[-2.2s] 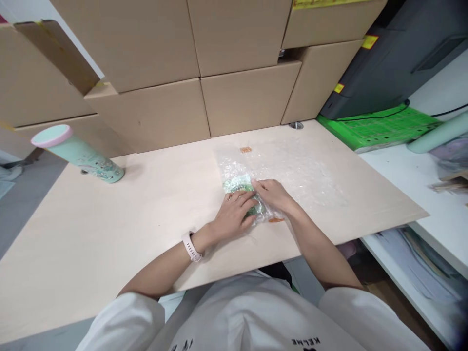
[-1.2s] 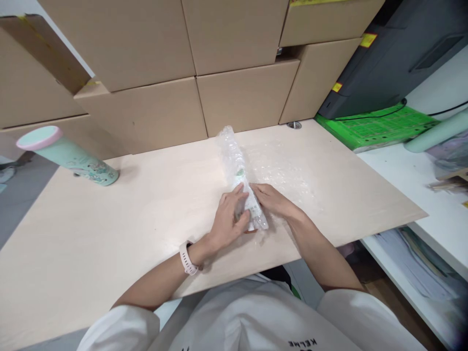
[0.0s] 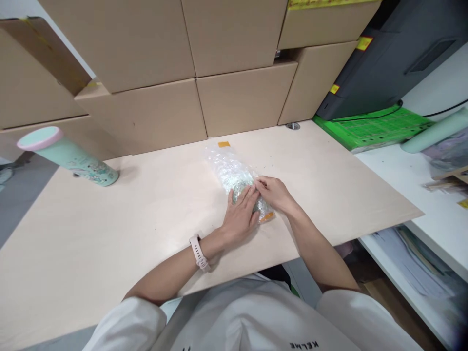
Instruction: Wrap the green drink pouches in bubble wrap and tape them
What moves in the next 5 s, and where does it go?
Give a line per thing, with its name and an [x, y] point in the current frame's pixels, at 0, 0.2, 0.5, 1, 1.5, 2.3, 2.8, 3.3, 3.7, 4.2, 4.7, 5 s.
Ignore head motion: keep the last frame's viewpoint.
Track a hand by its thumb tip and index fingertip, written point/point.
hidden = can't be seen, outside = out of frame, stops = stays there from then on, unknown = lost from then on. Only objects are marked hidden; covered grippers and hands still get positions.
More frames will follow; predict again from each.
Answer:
green and white drink pouch: [246, 195] [248, 196] [239, 201] [234, 202] [234, 201] [235, 211] [236, 196] [237, 195] [236, 196] [240, 200] [243, 194] [243, 195]
clear bubble wrap sheet: [240, 182] [241, 183] [236, 186] [231, 186] [229, 185] [235, 211] [238, 199] [238, 198] [237, 198] [252, 185] [252, 180] [254, 181]
left hand: [258, 211]/[262, 192] [260, 210]/[263, 194] [255, 226]/[254, 201] [248, 222]/[244, 197] [249, 222]/[244, 196] [195, 173]/[225, 177] [231, 190]/[228, 188] [238, 204]/[233, 180] [224, 196]/[221, 181] [224, 186]/[237, 184] [220, 192]/[221, 184] [230, 199]/[231, 190]
right hand: [256, 181]/[257, 190] [268, 178]/[267, 185] [262, 185]/[266, 192] [250, 189]/[256, 195] [237, 197]/[241, 193] [252, 218]/[241, 198] [242, 187]/[249, 179] [232, 201]/[227, 178] [253, 179]/[256, 188] [260, 180]/[257, 180] [288, 169]/[286, 160] [254, 181]/[252, 189]

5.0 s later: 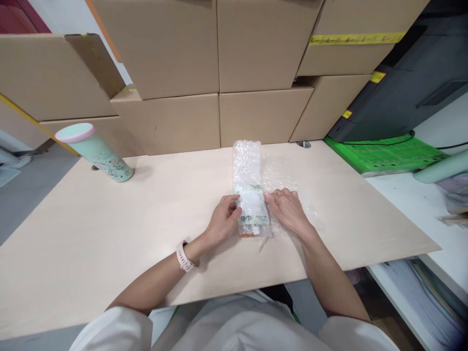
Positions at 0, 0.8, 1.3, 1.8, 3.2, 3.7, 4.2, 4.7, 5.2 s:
green and white drink pouch: [252, 206] [224, 208] [252, 204] [247, 206] [247, 204] [249, 205] [250, 206] [242, 208] [248, 214]
clear bubble wrap sheet: [264, 193] [263, 193] [271, 196] [267, 195] [277, 190] [280, 186] [280, 189] [262, 195] [266, 196]
left hand: [240, 207]/[241, 198] [245, 211]/[243, 207] [204, 212]/[201, 198] [207, 215]/[201, 198] [256, 233]/[258, 209] [264, 234]/[267, 224] [244, 210]/[237, 195] [263, 227]/[266, 207] [251, 213]/[246, 194]
right hand: [265, 193]/[262, 200] [248, 210]/[241, 209] [262, 200]/[264, 198] [244, 206]/[245, 191] [252, 197]/[254, 216] [262, 199]/[260, 202] [257, 209]/[252, 205] [257, 217]/[254, 217] [252, 214]/[248, 205]

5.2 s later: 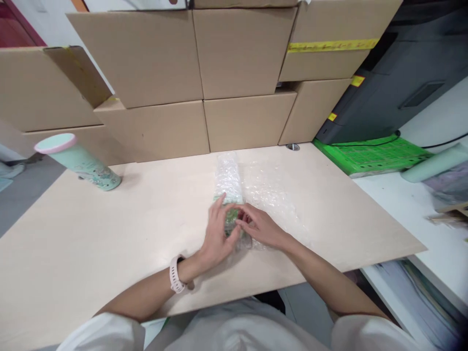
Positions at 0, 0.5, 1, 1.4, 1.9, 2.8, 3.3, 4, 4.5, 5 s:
green and white drink pouch: [233, 220] [260, 203] [261, 207] [246, 212] [246, 208] [254, 207] [244, 211] [245, 213] [245, 213] [255, 201]
clear bubble wrap sheet: [250, 201] [260, 193] [262, 197] [250, 200] [244, 191] [253, 210] [243, 212] [245, 216] [244, 216] [251, 188]
left hand: [234, 220]/[230, 200] [276, 235]/[280, 206] [278, 238]/[280, 216] [265, 245]/[271, 222] [263, 247]/[265, 234] [245, 205]/[248, 185] [241, 198]/[249, 204] [247, 217]/[247, 193] [229, 194]/[225, 184] [236, 204]/[233, 185]
right hand: [236, 220]/[232, 211] [267, 208]/[272, 211] [279, 201]/[293, 209] [259, 211]/[262, 209] [253, 206]/[256, 203] [260, 203]/[261, 189] [278, 189]/[280, 194] [239, 223]/[243, 189] [266, 192]/[261, 188] [259, 197]/[272, 172]

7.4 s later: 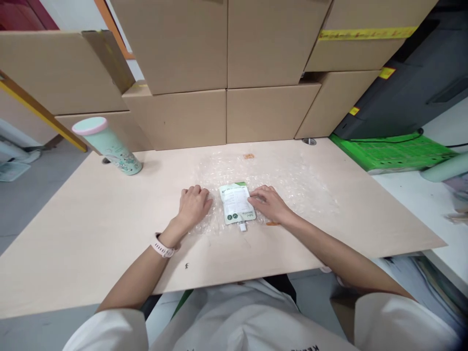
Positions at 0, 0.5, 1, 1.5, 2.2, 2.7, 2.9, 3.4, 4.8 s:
green and white drink pouch: [237, 203] [227, 194] [216, 203] [226, 204] [247, 202] [258, 203] [256, 198] [249, 197] [273, 197]
clear bubble wrap sheet: [262, 193] [262, 193] [262, 193] [273, 189] [289, 186] [291, 186] [283, 184] [275, 185] [286, 188]
left hand: [211, 199]/[211, 195] [189, 191]/[190, 182] [198, 196]/[196, 183] [212, 201]/[207, 189] [241, 207]/[245, 194] [266, 193]/[259, 203] [270, 192]/[261, 203] [272, 189]/[268, 195] [277, 216]/[285, 206]
right hand: [248, 199]/[243, 193] [217, 202]/[221, 185] [219, 209]/[223, 186] [232, 208]/[229, 198] [246, 203]/[244, 209] [259, 200]/[262, 207] [270, 188]/[278, 201] [267, 206]/[276, 210] [292, 193]/[299, 202]

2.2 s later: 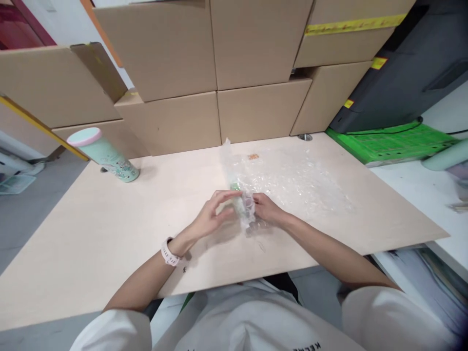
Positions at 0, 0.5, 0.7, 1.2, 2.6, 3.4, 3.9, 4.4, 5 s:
green and white drink pouch: [242, 204] [254, 204] [251, 199] [246, 198] [270, 197] [271, 198] [282, 194] [282, 196] [279, 193]
clear bubble wrap sheet: [282, 186] [284, 186] [277, 184] [270, 185] [282, 187] [285, 183] [278, 178] stops
left hand: [235, 209]/[240, 195] [260, 194]/[254, 204] [265, 192]/[257, 204] [268, 189]/[264, 195] [274, 216]/[281, 205] [274, 212]/[272, 189] [298, 220]/[305, 201] [303, 220]/[302, 202] [297, 218]/[295, 195]
right hand: [241, 204]/[240, 210] [254, 201]/[258, 207] [265, 188]/[274, 200] [263, 207]/[272, 210] [287, 192]/[294, 201] [273, 199]/[273, 199] [291, 202]/[294, 200] [299, 194]/[304, 197] [294, 189]/[293, 188]

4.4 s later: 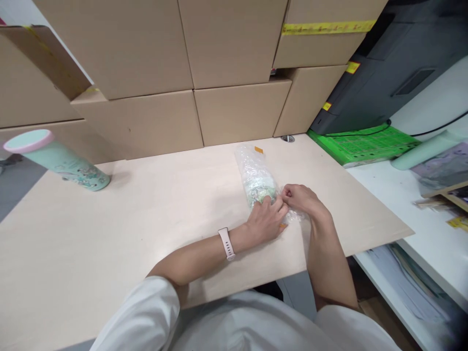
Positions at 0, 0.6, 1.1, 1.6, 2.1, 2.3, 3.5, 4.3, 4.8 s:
green and white drink pouch: [264, 201] [261, 198] [261, 197] [255, 206] [248, 194] [246, 196] [252, 195] [259, 203] [226, 210]
clear bubble wrap sheet: [261, 186] [257, 185] [256, 185] [247, 189] [250, 197] [249, 199] [258, 197] [262, 188] [256, 189]
left hand: [284, 225]/[284, 206] [278, 225]/[276, 200] [265, 216]/[274, 216] [240, 198]/[256, 181] [252, 192]/[250, 178] [249, 192]/[247, 185] [240, 191]/[242, 183] [241, 193]/[240, 184] [202, 166]/[200, 156]
right hand: [281, 198]/[286, 200] [275, 194]/[275, 192] [267, 195]/[271, 191] [264, 206]/[257, 194] [257, 189]/[258, 183] [252, 188]/[259, 181] [270, 180]/[272, 184] [275, 180]/[279, 189] [257, 195]/[250, 198]

